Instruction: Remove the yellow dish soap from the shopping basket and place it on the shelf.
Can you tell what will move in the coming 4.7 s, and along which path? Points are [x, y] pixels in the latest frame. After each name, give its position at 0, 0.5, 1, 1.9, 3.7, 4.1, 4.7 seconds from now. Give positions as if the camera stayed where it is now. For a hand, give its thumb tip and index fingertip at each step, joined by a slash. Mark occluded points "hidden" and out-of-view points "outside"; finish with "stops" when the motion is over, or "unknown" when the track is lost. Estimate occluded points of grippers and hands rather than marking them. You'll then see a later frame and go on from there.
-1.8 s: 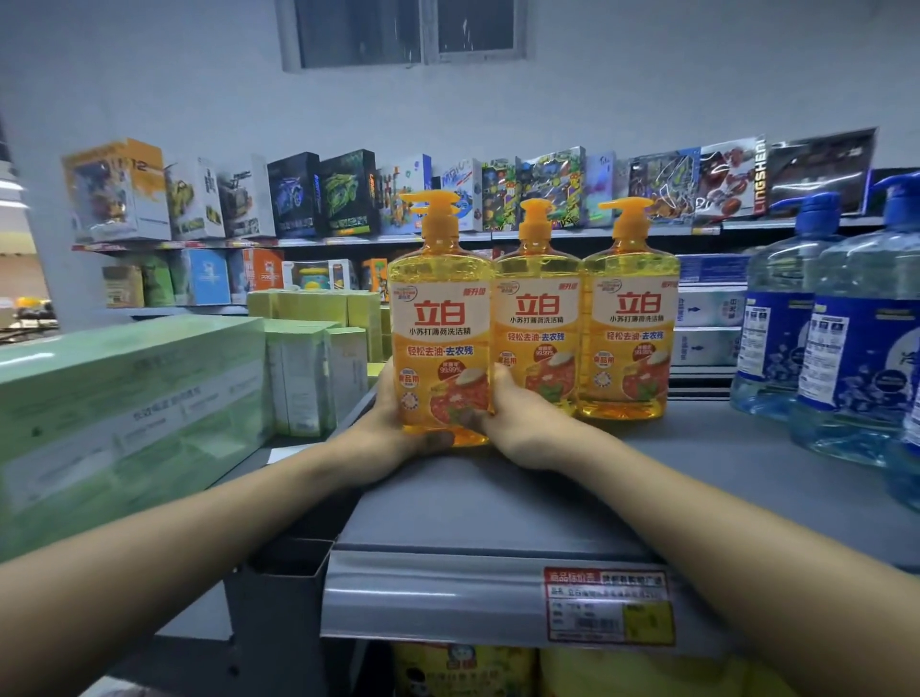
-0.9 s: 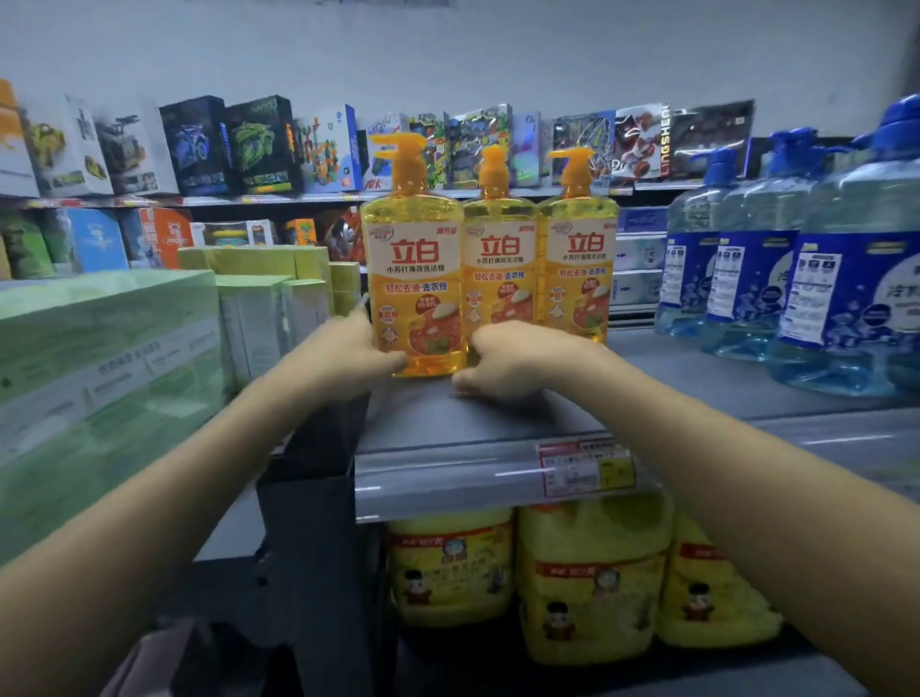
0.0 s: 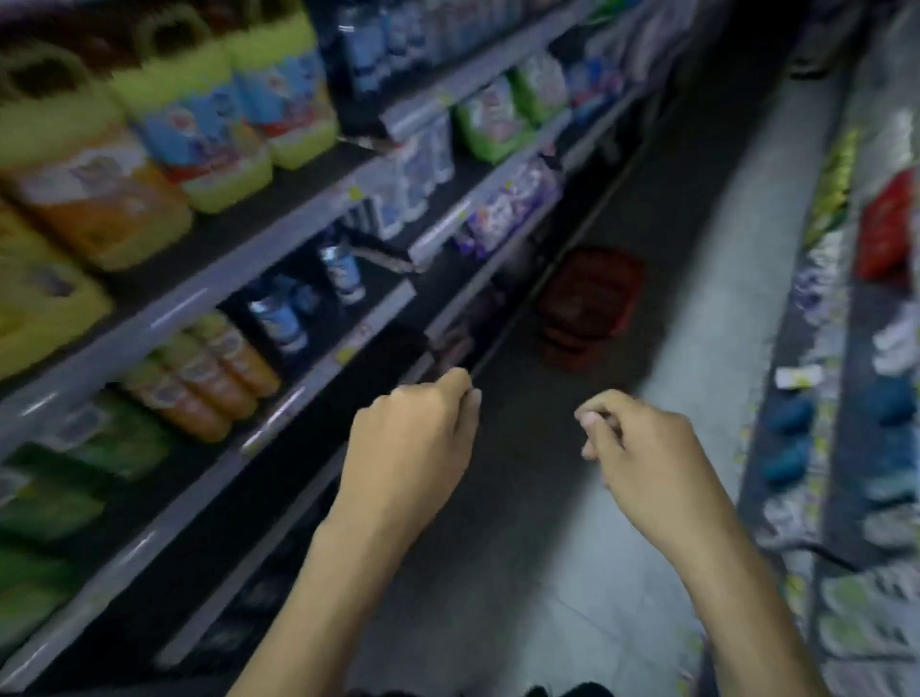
yellow dish soap pump bottle: hidden hidden hidden hidden [562, 308] [560, 310] [584, 208]
left hand: [475, 387]/[454, 410] [653, 318]/[640, 323] [738, 205]/[731, 203] [728, 121]/[723, 128] unknown
right hand: [589, 415]/[574, 423] [749, 363]/[733, 371] [819, 231]/[808, 232] [789, 117]/[786, 119] [571, 296]/[572, 302] [573, 299]/[573, 305] [598, 203]/[585, 207]

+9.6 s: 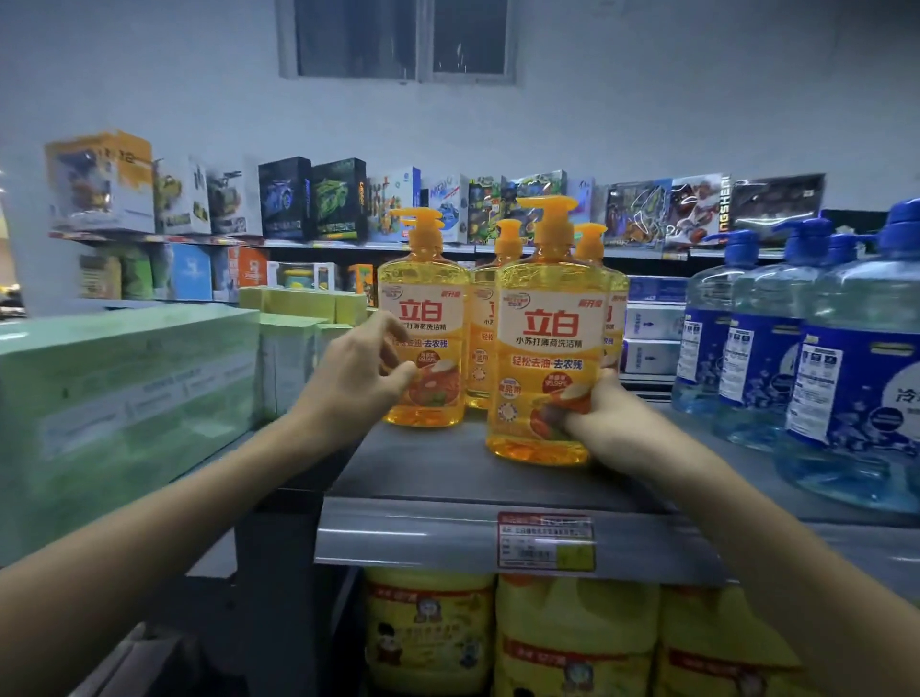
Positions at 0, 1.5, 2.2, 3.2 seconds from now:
yellow dish soap pump bottle: [548, 345] [513, 332] hidden hidden
left hand: [415, 362]/[408, 341] [408, 418]/[385, 404] unknown
right hand: [533, 404]/[559, 375] [519, 413]/[541, 388] unknown

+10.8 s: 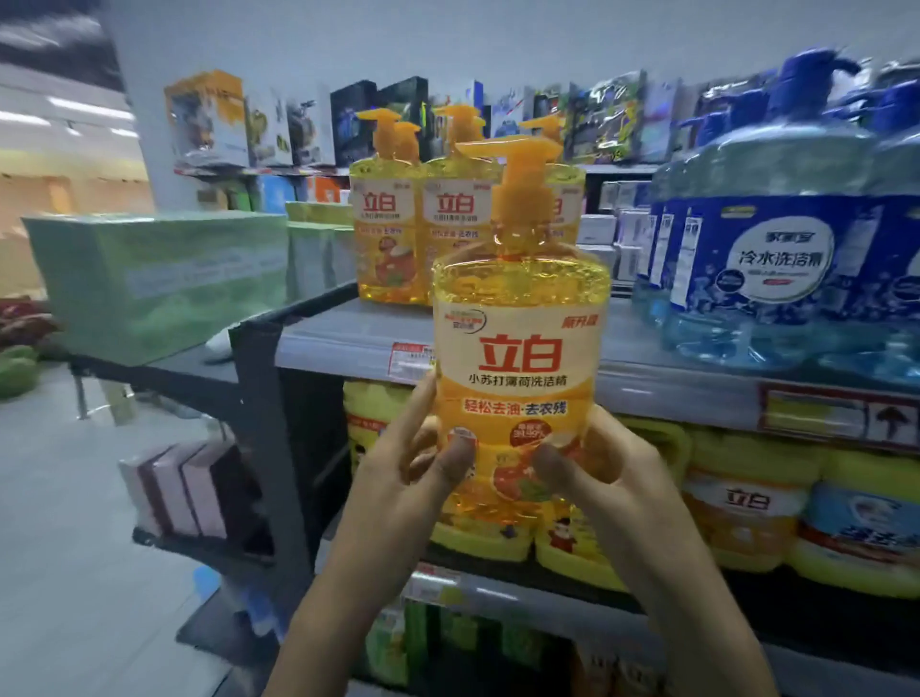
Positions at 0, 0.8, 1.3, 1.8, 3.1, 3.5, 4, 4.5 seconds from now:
yellow dish soap pump bottle: [517, 362] [545, 224] [551, 230] [545, 225] hidden hidden hidden hidden
left hand: [478, 442]/[450, 365] [508, 265]/[516, 218] [397, 230]/[382, 206] [396, 280]/[373, 246] outside unknown
right hand: [534, 450]/[519, 405] [545, 280]/[546, 264] [544, 275]/[554, 268] [529, 296]/[561, 257] unknown

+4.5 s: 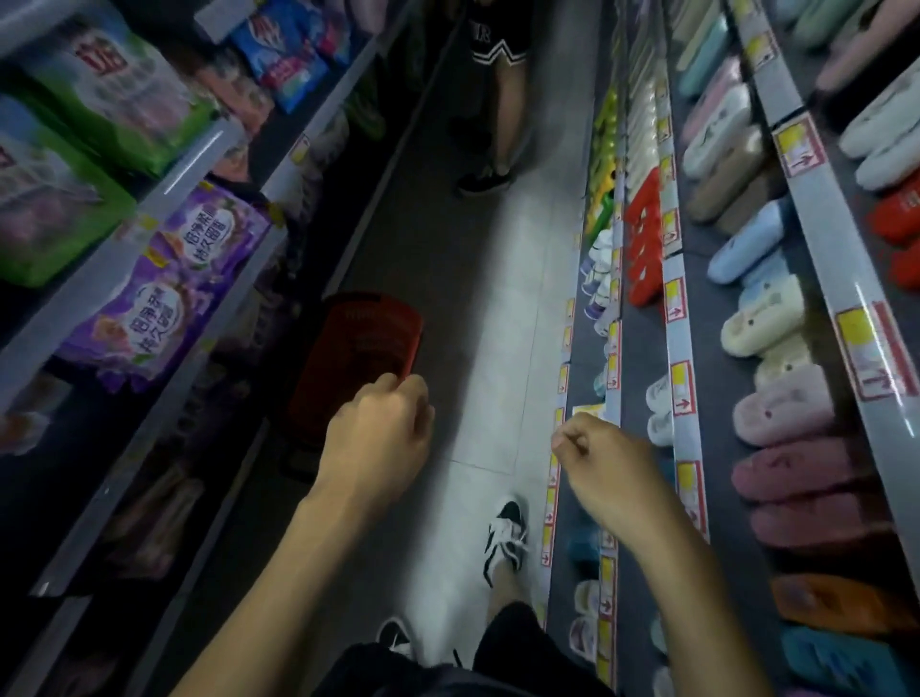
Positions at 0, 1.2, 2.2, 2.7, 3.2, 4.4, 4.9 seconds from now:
yellow dish soap pump bottle: hidden hidden [368, 393] [351, 367] [329, 331] outside hidden
left hand: [431, 405]/[421, 401] [312, 218]/[302, 227] unknown
right hand: [559, 434]/[551, 448] [382, 176]/[380, 184] [373, 370]/[359, 373] unknown

